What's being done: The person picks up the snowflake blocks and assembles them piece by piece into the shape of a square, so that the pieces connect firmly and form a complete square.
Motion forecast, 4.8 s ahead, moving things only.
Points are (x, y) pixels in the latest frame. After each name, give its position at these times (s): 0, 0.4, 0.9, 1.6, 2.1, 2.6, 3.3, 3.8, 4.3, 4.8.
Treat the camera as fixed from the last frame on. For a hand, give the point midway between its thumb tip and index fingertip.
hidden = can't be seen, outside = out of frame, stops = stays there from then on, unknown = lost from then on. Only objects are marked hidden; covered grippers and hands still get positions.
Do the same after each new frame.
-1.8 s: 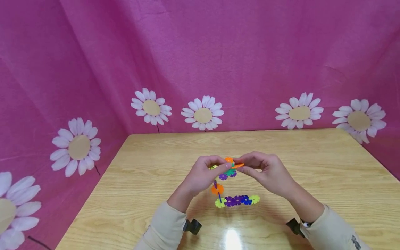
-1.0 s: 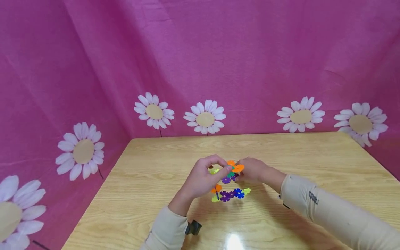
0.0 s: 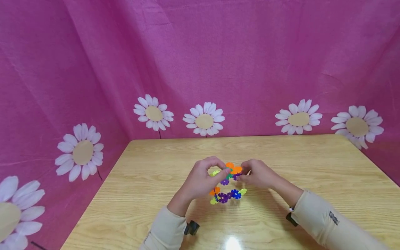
multicolored snowflake block assembly: (227, 189) (227, 190) (227, 189) (228, 190) (228, 189) (226, 188) (234, 203) (236, 203) (234, 200) (233, 201)
purple snowflake block: (237, 177) (240, 175) (248, 168) (248, 165) (246, 166) (245, 169) (238, 171) (234, 171) (232, 169) (229, 171)
right hand: (240, 176) (243, 174) (250, 169) (250, 166) (247, 168) (243, 170) (239, 172) (236, 170) (235, 170) (228, 178)

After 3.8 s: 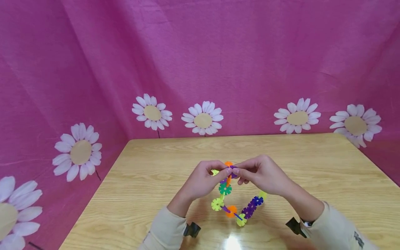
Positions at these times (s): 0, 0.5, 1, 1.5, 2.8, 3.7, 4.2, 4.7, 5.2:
multicolored snowflake block assembly: (234, 202) (233, 200) (231, 200) (231, 200) (229, 198) (230, 195) (231, 197) (229, 197) (233, 197)
purple snowflake block: (233, 171) (230, 168) (229, 170) (228, 168) (226, 167) stops
purple snowflake block: (223, 181) hidden hidden hidden (232, 173) (234, 168) stops
left hand: (233, 170) (231, 166) (229, 168) (227, 166) stops
right hand: (234, 170) (233, 169) (227, 178) unknown

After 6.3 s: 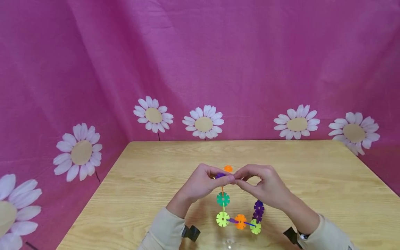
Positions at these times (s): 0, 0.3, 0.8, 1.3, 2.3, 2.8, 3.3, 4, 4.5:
multicolored snowflake block assembly: (239, 206) (237, 205) (236, 206) (234, 205) (232, 203) (231, 202) (229, 198) stops
purple snowflake block: (221, 176) (218, 174) (218, 174) (216, 173) stops
purple snowflake block: (232, 177) (229, 176) (229, 176) (226, 176) stops
orange snowflake block: (228, 169) (228, 169) (228, 169) (228, 169) (227, 168) (232, 172) (234, 169) (236, 176) (235, 174)
left hand: (235, 176) (233, 175) (233, 175) (231, 174) (229, 172) (229, 171) (227, 169) (228, 169) (229, 172)
right hand: (235, 179) (243, 174) (240, 177) (229, 168) (229, 166) (234, 168) (238, 167) (239, 170) (238, 171)

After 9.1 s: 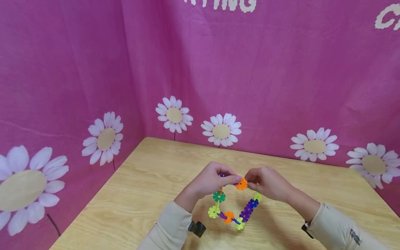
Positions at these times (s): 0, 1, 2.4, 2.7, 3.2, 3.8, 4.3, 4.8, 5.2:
multicolored snowflake block assembly: (234, 202) (233, 200) (236, 200) (241, 202) (238, 198) (241, 196) (246, 197) (244, 193) (243, 192)
orange snowflake block: (241, 183) (238, 181) (238, 182) (242, 183) (240, 181) (241, 179) stops
yellow snowflake block: hidden (250, 184) (250, 185) (254, 185) (252, 184) (251, 181) stops
left hand: (241, 177) (239, 174) (241, 174) (244, 175) (242, 173) stops
right hand: (245, 182) (255, 186) (255, 188) (259, 187) (257, 186) (256, 182) (268, 175) (267, 179) (267, 179)

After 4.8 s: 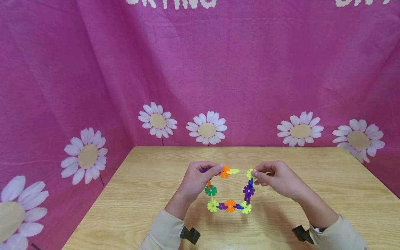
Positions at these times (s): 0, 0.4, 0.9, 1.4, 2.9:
purple snowflake block: (205, 171) (205, 172) (206, 173) (207, 173) (221, 172)
orange snowflake block: (224, 172) (225, 173) (225, 174) (226, 176) (236, 174)
yellow snowflake block: (234, 172) (234, 174) (235, 174) (237, 176) (244, 174)

